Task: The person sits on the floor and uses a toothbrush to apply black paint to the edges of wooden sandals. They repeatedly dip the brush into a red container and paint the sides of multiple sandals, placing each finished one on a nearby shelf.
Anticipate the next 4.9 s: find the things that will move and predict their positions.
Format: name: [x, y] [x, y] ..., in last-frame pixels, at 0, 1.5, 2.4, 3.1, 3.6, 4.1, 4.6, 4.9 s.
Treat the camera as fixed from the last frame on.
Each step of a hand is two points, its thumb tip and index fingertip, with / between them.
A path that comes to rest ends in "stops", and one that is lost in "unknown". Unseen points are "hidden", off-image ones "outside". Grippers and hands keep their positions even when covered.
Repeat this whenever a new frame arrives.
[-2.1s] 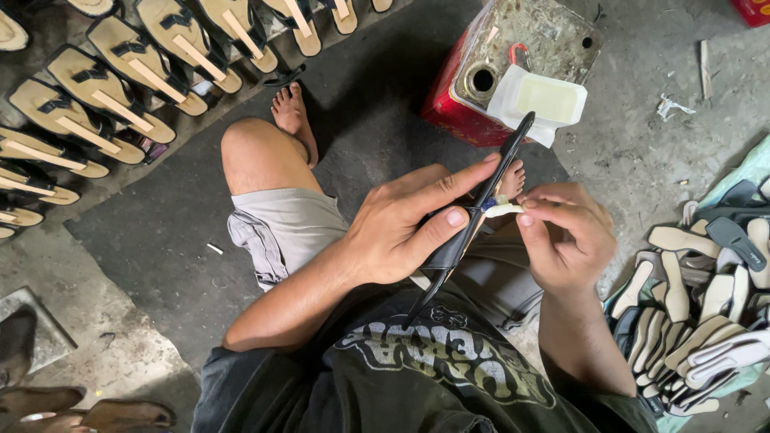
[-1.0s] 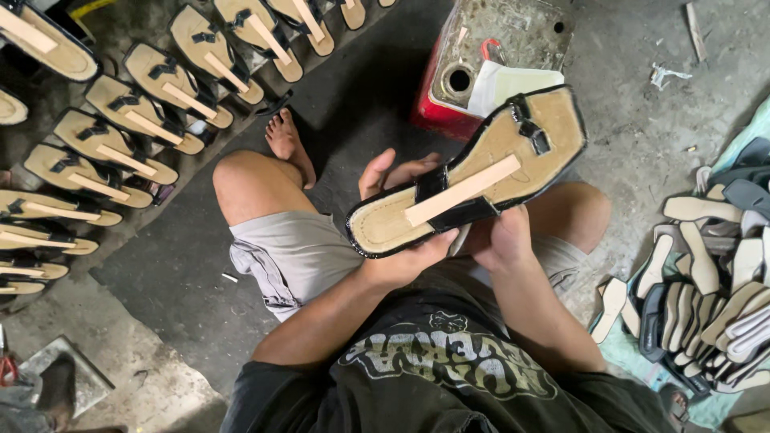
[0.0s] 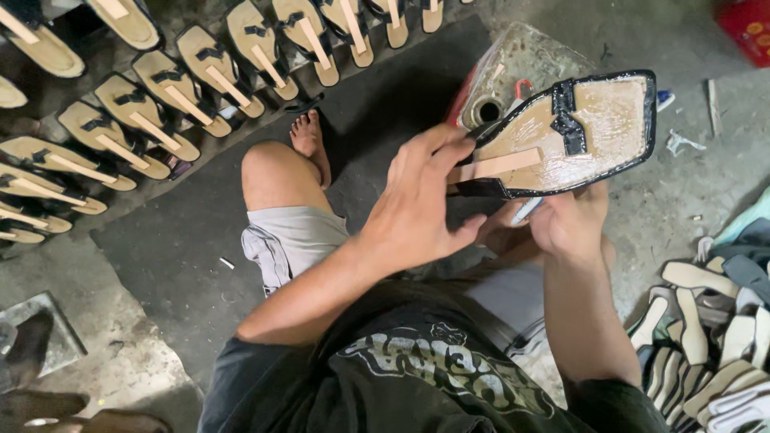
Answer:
white and blue toothbrush: [525, 210] [551, 145] [554, 140] [496, 232] [558, 154] [564, 154] [474, 227] [465, 227]
black-strapped sandal with tan sole: [541, 144] outside outside outside hidden hidden hidden hidden
black-strapped sandal with tan sole and gold bead: hidden outside outside [427, 228] [413, 235] [422, 225] [436, 208] [444, 214]
left hand: [474, 224]/[464, 154] outside outside [400, 188]/[426, 183] [373, 202]/[422, 200] [406, 231]/[405, 198] [445, 283]/[412, 208] [446, 286]/[423, 226]
right hand: [547, 176]/[562, 143] [509, 157]/[528, 150] [515, 148]/[530, 146] [460, 267]/[480, 246] [556, 172]/[568, 165] [572, 169]/[573, 161] [486, 243]/[488, 230] [475, 239]/[476, 228]

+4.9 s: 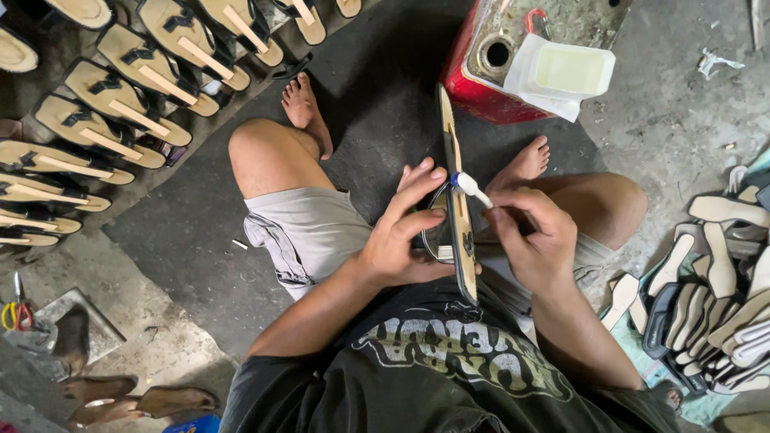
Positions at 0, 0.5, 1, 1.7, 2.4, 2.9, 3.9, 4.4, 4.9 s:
white and blue toothbrush: [484, 198] [490, 211] [483, 238] [487, 239] [493, 247] [503, 221] [519, 205] [514, 221] [520, 223]
black-strapped sandal with tan sole and gold bead: [457, 202] [455, 203] [447, 200] [442, 216] [453, 233] [461, 221] [450, 262] [457, 262] [450, 260]
left hand: [469, 266]/[436, 211] [467, 272]/[438, 223] [465, 255]/[435, 208] [463, 271]/[439, 196] [468, 285]/[451, 194] [469, 279]/[460, 180] [448, 256]/[469, 177] [449, 241]/[467, 175] [437, 230]/[460, 171]
right hand: [495, 210]/[496, 198] [497, 219]/[499, 211] [494, 242]/[496, 233] [492, 241]/[500, 233] [494, 246]/[505, 237] [506, 229]/[517, 220] [535, 199]/[544, 194] [530, 206]/[539, 203] [540, 219]/[549, 215]

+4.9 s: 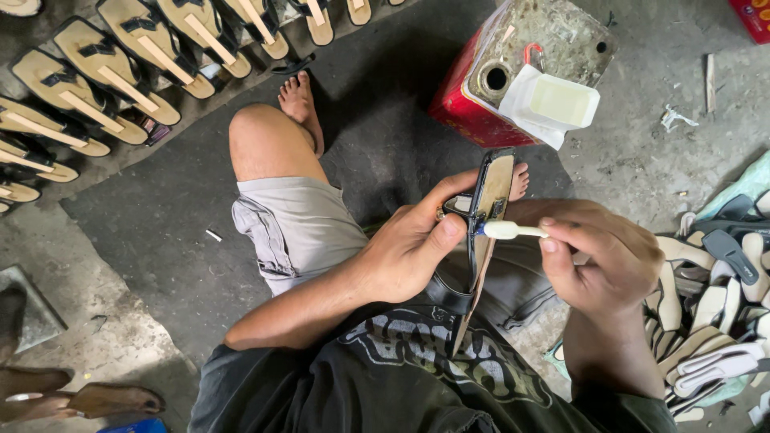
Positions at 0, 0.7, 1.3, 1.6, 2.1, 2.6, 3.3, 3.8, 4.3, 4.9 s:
white and blue toothbrush: [527, 231] [501, 239] [552, 232] [508, 213] [575, 125] [555, 164] [508, 194] [487, 217] [473, 234] [487, 208]
black-strapped sandal with tan sole and gold bead: [481, 247] [471, 242] [448, 155] [438, 140] [416, 182] [439, 186] [479, 190] [473, 162] [456, 152] [461, 172]
left hand: [458, 223]/[477, 173] [441, 215]/[473, 176] [382, 124]/[433, 119] [411, 171]/[455, 151] [401, 173]/[419, 166] [417, 177]/[447, 189] [454, 199]/[482, 181] [443, 191]/[466, 158] [427, 184]/[449, 144] [422, 175]/[464, 177]
right hand: [547, 229]/[556, 226] [527, 224]/[535, 221] [490, 246]/[491, 226] [463, 229]/[464, 213] [581, 136]/[583, 132] [569, 176]/[567, 168] [517, 198]/[525, 194] [495, 219]/[503, 215] [485, 234]/[494, 227] [499, 212]/[502, 205]

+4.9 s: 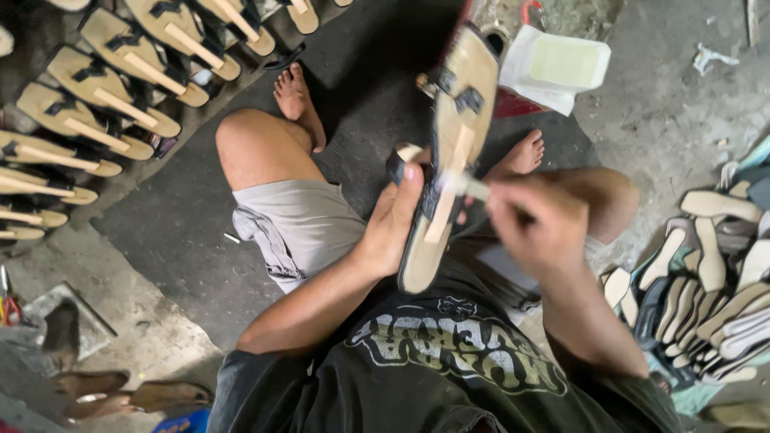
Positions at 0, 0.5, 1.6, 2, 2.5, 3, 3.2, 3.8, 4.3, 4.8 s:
white and blue toothbrush: [481, 191] [529, 120] [479, 192] [488, 194] [486, 199] [488, 213] [496, 229] [568, 194] [582, 79] [587, 113]
black-strapped sandal with tan sole and gold bead: [448, 156] [395, 151] [417, 127] [426, 126] [426, 127] [428, 127] [424, 118] [487, 147] [440, 161] [430, 146]
left hand: [404, 167]/[453, 161] [376, 144]/[413, 147] [422, 163]/[438, 148] [430, 165]/[442, 156] [429, 163]/[443, 154] [428, 159]/[446, 149] [422, 149]/[439, 139] [467, 200]/[461, 157] [456, 184]/[425, 126] [442, 176]/[415, 154]
right hand: [494, 194]/[496, 187] [537, 138]/[537, 131] [494, 200]/[492, 189] [504, 200]/[504, 191] [500, 204]/[501, 197] [500, 214]/[505, 209] [506, 229]/[511, 223] [522, 176]/[543, 171] [593, 93]/[596, 79] [594, 124]/[591, 112]

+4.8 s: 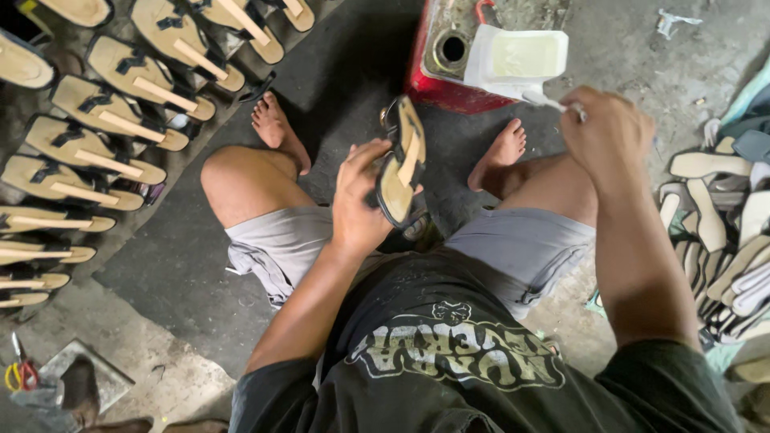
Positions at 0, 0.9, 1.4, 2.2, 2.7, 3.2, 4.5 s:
white and blue toothbrush: [556, 105] [455, 221] [460, 217] [495, 158] [483, 176] [478, 190] [440, 202]
black-strapped sandal with tan sole and gold bead: [401, 162] [421, 164] [424, 168] [445, 209] [434, 207] [436, 207] [410, 202]
left hand: [418, 189]/[386, 173] [422, 197]/[416, 187] [433, 202]/[414, 163] [434, 232]/[440, 164] [417, 214]/[426, 144] [415, 210]/[425, 143] [379, 162]/[406, 136]
right hand: [564, 114]/[560, 103] [465, 230]/[465, 221] [469, 222]/[472, 214] [502, 172]/[505, 161] [492, 182]/[498, 173] [484, 184]/[496, 185] [460, 202]/[461, 196]

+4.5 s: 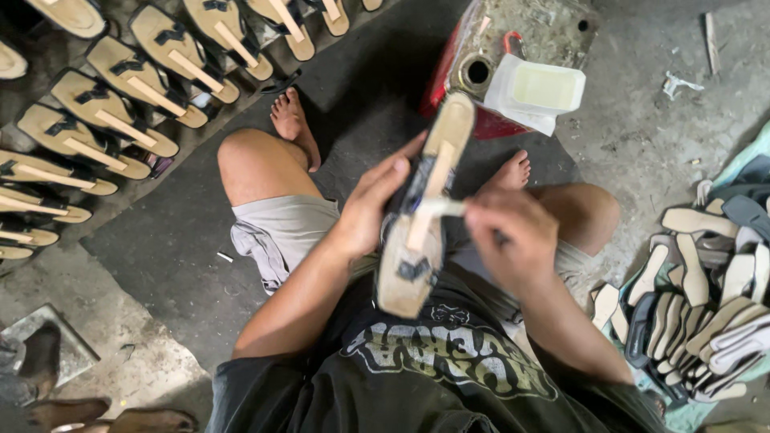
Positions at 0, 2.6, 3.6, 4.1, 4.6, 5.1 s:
white and blue toothbrush: [457, 208] outside [561, 88] [562, 134] [474, 205] [483, 224]
black-strapped sandal with tan sole and gold bead: [425, 207] outside hidden hidden hidden hidden
black-strapped sandal with tan sole: hidden hidden [424, 196] [425, 174] [429, 158] [434, 159]
left hand: [405, 162]/[430, 144] [369, 124]/[375, 107] [438, 230]/[407, 171] [443, 216]/[409, 175] [454, 227]/[438, 211] [457, 229]/[436, 205]

